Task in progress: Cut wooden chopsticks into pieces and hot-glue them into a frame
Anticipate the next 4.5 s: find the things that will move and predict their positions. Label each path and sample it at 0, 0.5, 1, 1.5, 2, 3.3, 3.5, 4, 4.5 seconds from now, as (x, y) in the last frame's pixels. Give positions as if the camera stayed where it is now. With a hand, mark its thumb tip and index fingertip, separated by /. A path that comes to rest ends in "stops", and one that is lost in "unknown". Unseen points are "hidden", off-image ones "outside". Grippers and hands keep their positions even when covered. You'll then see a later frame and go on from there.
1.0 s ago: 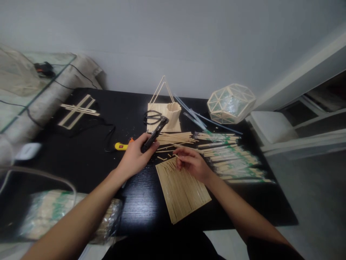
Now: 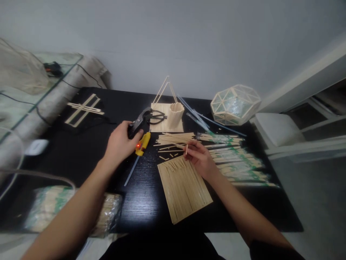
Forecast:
black cutting pliers: (138, 124) (124, 125) (126, 126) stops
short chopstick piece: (187, 149) (188, 149) (193, 144) (196, 142) (196, 142) (197, 141) (197, 141) (193, 142) (194, 142)
left hand: (141, 131)/(134, 127) (129, 130)/(119, 125) (131, 131)/(121, 124) (130, 124)/(126, 123) (161, 147)/(160, 148) (160, 146)/(159, 149) stops
right hand: (187, 150)/(189, 145) (187, 150)/(189, 144) (193, 144)/(196, 139) (196, 142)/(198, 138) (196, 141)/(199, 138) (197, 141)/(200, 138) (196, 141)/(199, 138) (194, 143)/(195, 140) (192, 142)/(194, 140)

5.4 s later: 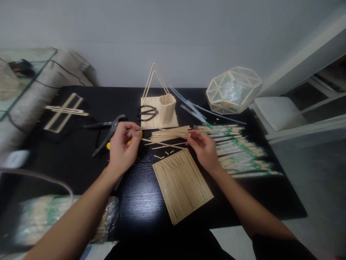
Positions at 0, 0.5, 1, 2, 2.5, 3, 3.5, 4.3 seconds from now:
long wooden chopstick: (154, 142) (148, 158) stops
short chopstick piece: (189, 136) (178, 147) (162, 164) hidden hidden hidden hidden hidden
left hand: (139, 133)/(138, 129) (149, 142)/(140, 142) (144, 139)/(137, 138) (144, 139)/(139, 137) stops
right hand: (187, 138)/(189, 134) (179, 149)/(176, 146) (162, 170)/(159, 164) (168, 161)/(165, 162) (168, 160)/(167, 163) (170, 158)/(168, 161) (173, 155)/(171, 160) (175, 155)/(174, 160)

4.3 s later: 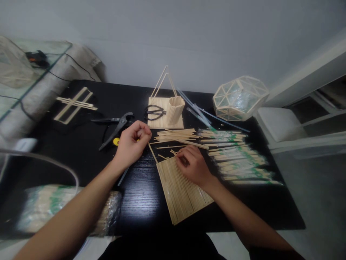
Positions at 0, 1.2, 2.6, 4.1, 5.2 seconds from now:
long wooden chopstick: (154, 155) (154, 145) (156, 142) (159, 145) (161, 145)
left hand: (152, 135)/(148, 135) (142, 127)/(138, 128) (138, 123)/(135, 126) (143, 126)/(138, 128) (143, 126)/(140, 128)
right hand: (179, 156)/(178, 160) (179, 156)/(177, 159) (179, 156)/(177, 159) (179, 156)/(177, 158) (185, 161)/(183, 154)

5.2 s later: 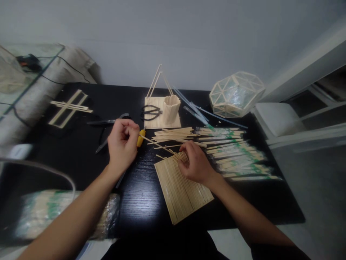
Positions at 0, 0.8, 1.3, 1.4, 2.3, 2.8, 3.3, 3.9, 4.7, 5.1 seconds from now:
square chopstick panel: (183, 187) (183, 187) (183, 187) (183, 186) (185, 172) stops
long wooden chopstick: (157, 145) (159, 146) (158, 145) (158, 145) (144, 151) (151, 177) (150, 175) stops
tiny chopstick offcut: (166, 149) (166, 149) (166, 149) (166, 149) (166, 149) (166, 149) (166, 149) (162, 148) (198, 118) hidden
left hand: (138, 127)/(136, 129) (138, 127)/(137, 128) (139, 127)/(137, 128) (138, 126)/(136, 128) (134, 130)/(128, 125) (151, 149)/(155, 146) (149, 145)/(154, 143) stops
right hand: (183, 160)/(181, 153) (188, 163)/(184, 155) (184, 163)/(183, 158) (179, 164)/(182, 159) (174, 156)/(184, 152) (173, 162)/(174, 164) (169, 152)/(169, 152) (165, 146)/(166, 148) (202, 120)/(201, 119) (175, 142)/(169, 147)

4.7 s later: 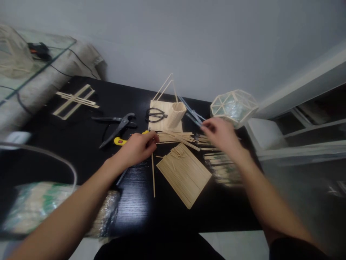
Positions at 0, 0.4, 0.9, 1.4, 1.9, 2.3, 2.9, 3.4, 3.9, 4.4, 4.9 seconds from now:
short chopstick offcut: (159, 157) (159, 157) (159, 157) (159, 157) (159, 157) (159, 157) (159, 157) (159, 155) (158, 151) (208, 111) hidden
right hand: (204, 127)/(202, 127) (176, 145)/(170, 149) (174, 147)/(172, 148) (171, 146)/(170, 147) (174, 139)/(171, 142) (239, 111)/(238, 110) (163, 155)/(162, 156) (163, 150)/(164, 153) (159, 155)/(156, 156) (211, 116)/(208, 117) (217, 124)/(213, 122)

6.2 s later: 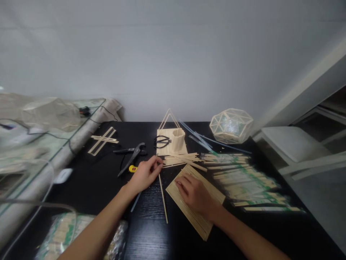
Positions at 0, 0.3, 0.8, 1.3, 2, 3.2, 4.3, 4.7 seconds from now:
square chopstick panel: (195, 199) (195, 199) (195, 199) (195, 199) (195, 199) (194, 194) stops
left hand: (162, 165)/(162, 166) (162, 167)/(163, 168) (163, 168)/(163, 169) (163, 169)/(163, 170) (162, 169)/(163, 170) (163, 169)/(163, 170) (152, 161)/(153, 159) (148, 161)/(150, 160)
right hand: (179, 182)/(174, 185) (183, 184)/(183, 193) (184, 190)/(187, 198) (184, 190)/(186, 198) (183, 190)/(185, 197) (183, 188)/(184, 195) (181, 186)/(175, 187) (181, 186)/(174, 186)

